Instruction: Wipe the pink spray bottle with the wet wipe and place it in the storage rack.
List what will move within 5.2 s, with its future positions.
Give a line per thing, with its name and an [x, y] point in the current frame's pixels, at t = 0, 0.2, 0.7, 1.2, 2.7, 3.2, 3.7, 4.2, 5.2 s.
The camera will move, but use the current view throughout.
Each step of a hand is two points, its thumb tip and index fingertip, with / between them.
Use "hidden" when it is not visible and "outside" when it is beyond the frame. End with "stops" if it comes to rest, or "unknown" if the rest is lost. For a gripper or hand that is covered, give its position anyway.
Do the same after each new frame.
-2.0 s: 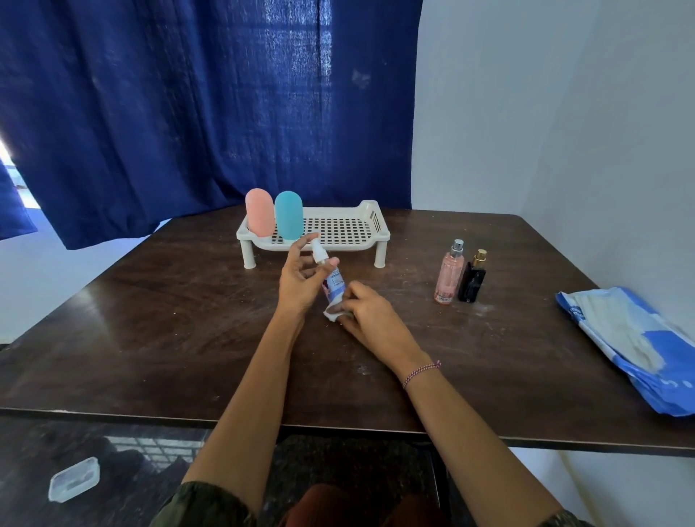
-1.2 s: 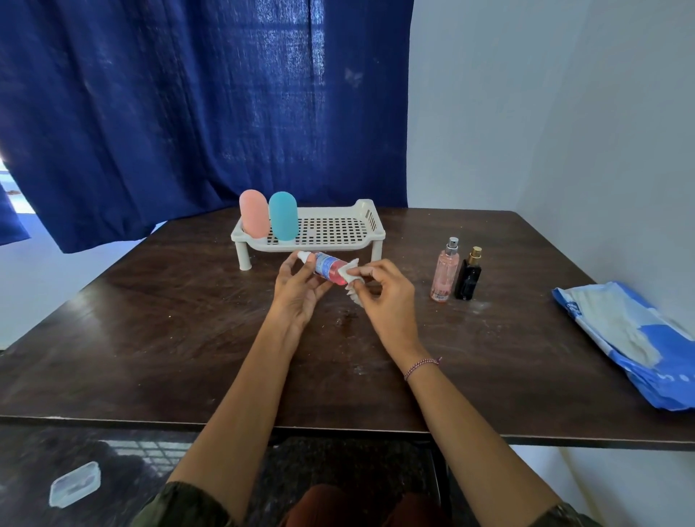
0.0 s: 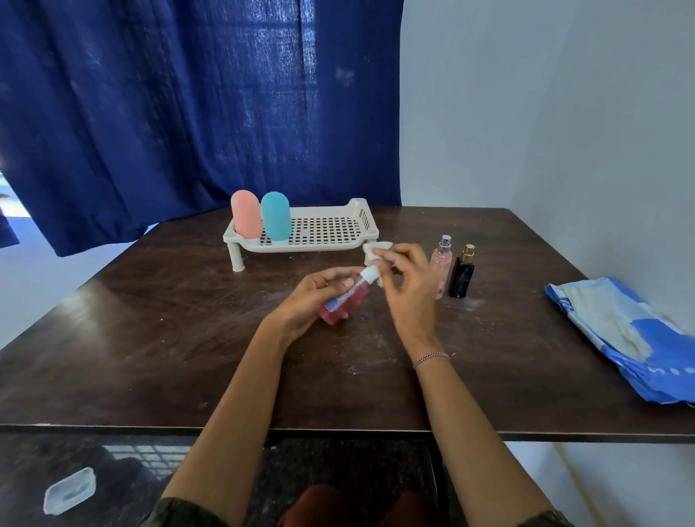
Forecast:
pink spray bottle with white cap: [346, 298] [337, 296] [341, 295] [339, 276] [356, 278] [339, 265] [332, 261] [322, 252] [309, 218]
white wet wipe: [376, 255] [353, 262] [365, 279] [365, 269] [367, 264] [365, 283] [367, 309] stops
left hand: [350, 282]/[360, 269] [344, 277]/[346, 266] [350, 295]/[351, 276] [340, 269]/[348, 265] [351, 275]/[360, 263] [345, 271]/[327, 244] [340, 268]/[320, 241] [331, 256]/[307, 235] [309, 234]/[300, 221]
right hand: [378, 263]/[376, 249] [366, 284]/[351, 259] [365, 282]/[363, 268] [366, 268]/[363, 254] [369, 267]/[371, 253] [364, 288]/[364, 275] [352, 287]/[362, 270] [330, 263]/[336, 246] [316, 226]/[318, 216]

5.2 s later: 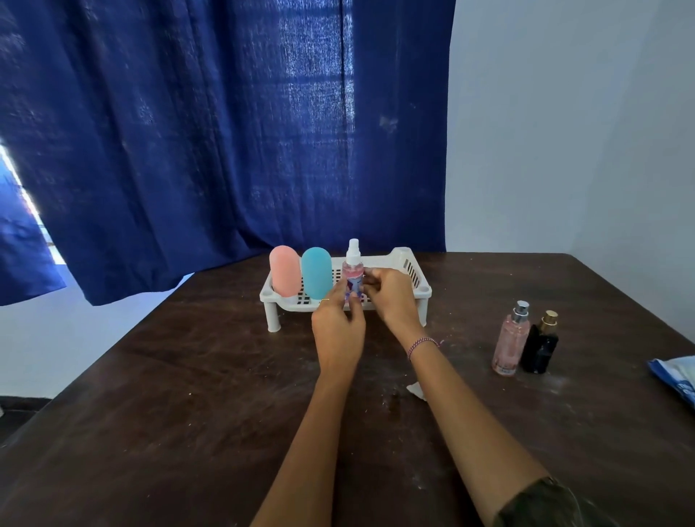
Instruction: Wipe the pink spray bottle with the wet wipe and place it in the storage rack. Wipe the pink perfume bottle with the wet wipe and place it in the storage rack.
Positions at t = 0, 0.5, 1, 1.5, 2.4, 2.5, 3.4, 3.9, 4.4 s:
white wet wipe: [417, 390] [417, 390] [417, 390] [417, 390] [417, 390] [417, 390] [417, 390] [427, 397] [446, 354]
pink perfume bottle with silver cap: [511, 341] [511, 341] [511, 341] [511, 341] [515, 342] [513, 343] [405, 346] [402, 350] [410, 361]
left hand: [354, 294]/[343, 278] [352, 303]/[340, 279] [348, 304]/[338, 282] [406, 316]/[400, 288] [517, 331]/[510, 301] [515, 333]/[508, 303] [408, 334]/[402, 297] [398, 337]/[404, 305] [408, 338]/[403, 307]
right hand: [360, 283]/[362, 271] [360, 285]/[362, 271] [361, 287]/[373, 262] [414, 311]/[414, 284] [532, 322]/[519, 286] [526, 326]/[516, 289] [420, 309]/[413, 290] [423, 388]/[417, 374] [443, 355]/[443, 330]

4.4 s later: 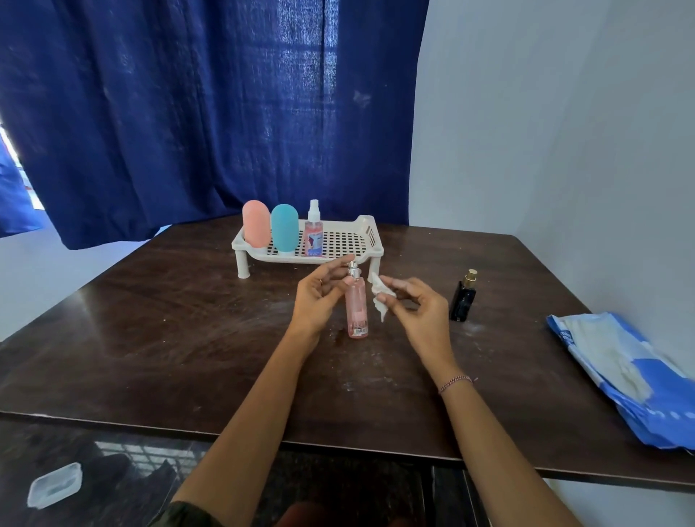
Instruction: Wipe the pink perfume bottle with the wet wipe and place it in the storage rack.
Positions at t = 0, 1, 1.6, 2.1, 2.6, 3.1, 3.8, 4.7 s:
white wet wipe: [380, 293] [361, 293] [361, 296] [357, 306] [356, 320] [359, 298] [356, 291] [369, 289]
right hand: [380, 296]/[382, 276] [373, 302]/[368, 287] [363, 314]/[360, 300] [362, 316]/[361, 303] [361, 329]/[362, 321] [359, 304]/[363, 297] [363, 296]/[363, 287] [371, 292]/[374, 283]

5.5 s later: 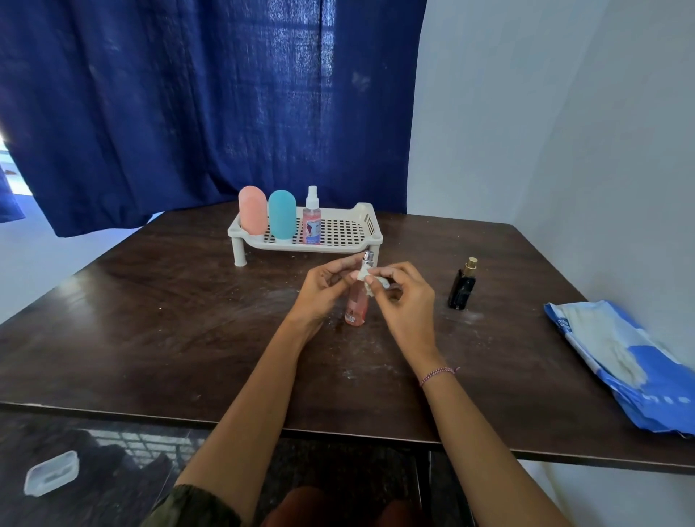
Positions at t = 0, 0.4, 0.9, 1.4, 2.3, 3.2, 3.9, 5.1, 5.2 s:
white wet wipe: [369, 278] [356, 282] [348, 293] [348, 305] [351, 306] [377, 275] [382, 275] [363, 280] [350, 289]
pink perfume bottle with silver cap: [359, 293] [356, 292] [350, 287] [346, 286] [347, 284] [360, 293] [362, 293] [358, 287] [355, 285]
left hand: [356, 278]/[358, 253] [352, 274]/[353, 253] [346, 270]/[343, 250] [339, 267]/[337, 250] [337, 267]/[340, 252] [357, 274]/[372, 270] [358, 274]/[371, 265] [354, 268]/[361, 257] [351, 266]/[357, 254]
right hand: [369, 279]/[370, 271] [358, 291]/[361, 280] [354, 302]/[353, 291] [348, 312]/[350, 300] [353, 309]/[353, 299] [375, 281]/[378, 267] [383, 277]/[383, 267] [365, 289]/[369, 279] [358, 296]/[360, 285]

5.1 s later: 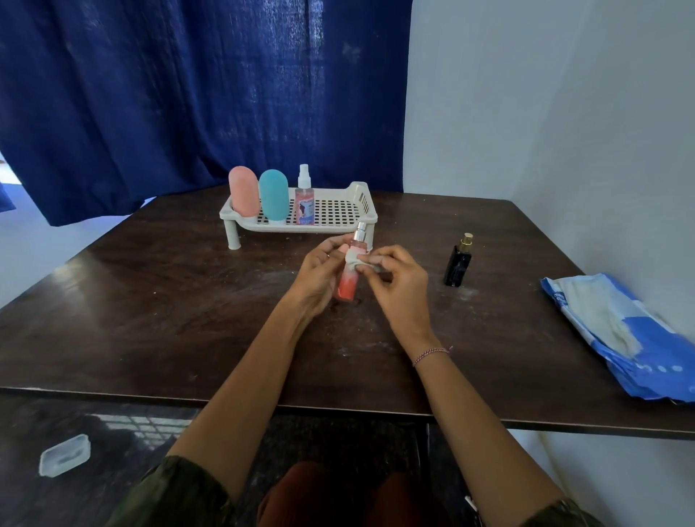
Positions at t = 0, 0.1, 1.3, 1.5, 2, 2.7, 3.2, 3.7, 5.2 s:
white wet wipe: [356, 259] [344, 268] [334, 282] [350, 263] [333, 283] [374, 253] [373, 255] [391, 272] [353, 265]
pink perfume bottle with silver cap: [352, 266] [349, 264] [335, 254] [345, 267] [335, 257] [351, 277] [355, 273] [364, 278] [346, 254]
left hand: [347, 246]/[354, 235] [344, 245]/[350, 233] [327, 236]/[337, 231] [342, 244]/[355, 242] [325, 239]/[341, 237] [362, 257]/[372, 259] [372, 278]/[370, 254] [365, 282]/[379, 255] [344, 245]/[340, 229]
right hand: [359, 267]/[363, 257] [351, 275]/[354, 264] [341, 285]/[339, 275] [357, 269]/[358, 257] [338, 288]/[335, 274] [377, 256]/[381, 244] [382, 256]/[383, 254] [392, 261]/[380, 266] [353, 275]/[356, 263]

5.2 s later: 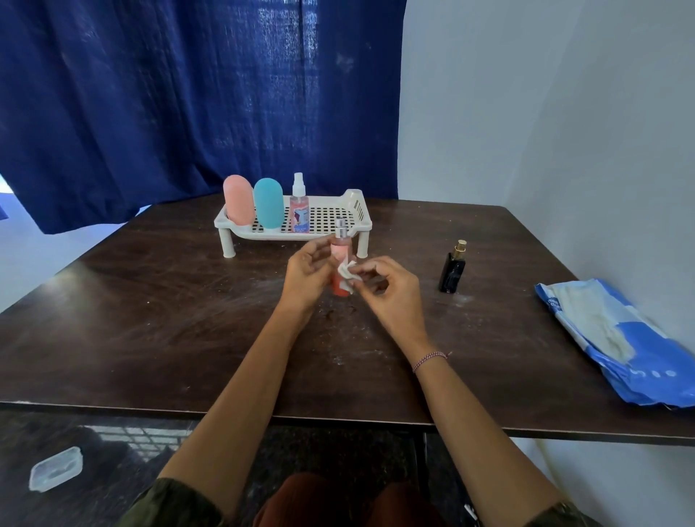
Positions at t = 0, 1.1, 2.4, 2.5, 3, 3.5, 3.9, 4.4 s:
white wet wipe: [347, 273] [340, 276] [331, 282] [349, 267] [374, 253] [337, 282] [351, 275] [348, 310]
pink perfume bottle with silver cap: [341, 262] [322, 255] [340, 268] [345, 282] [350, 283] [327, 261] [323, 254] [320, 250]
left hand: [338, 253]/[335, 237] [314, 246]/[321, 238] [341, 255]/[358, 258] [346, 263]/[362, 263] [346, 264]/[363, 264] [320, 247]/[333, 240] [323, 245]/[314, 229] [326, 247]/[310, 225]
right hand: [347, 283]/[350, 271] [347, 279]/[346, 266] [342, 287]/[339, 269] [356, 271]/[356, 255] [378, 261]/[378, 247] [341, 287]/[339, 275] [355, 281]/[351, 260] [335, 292]/[350, 289]

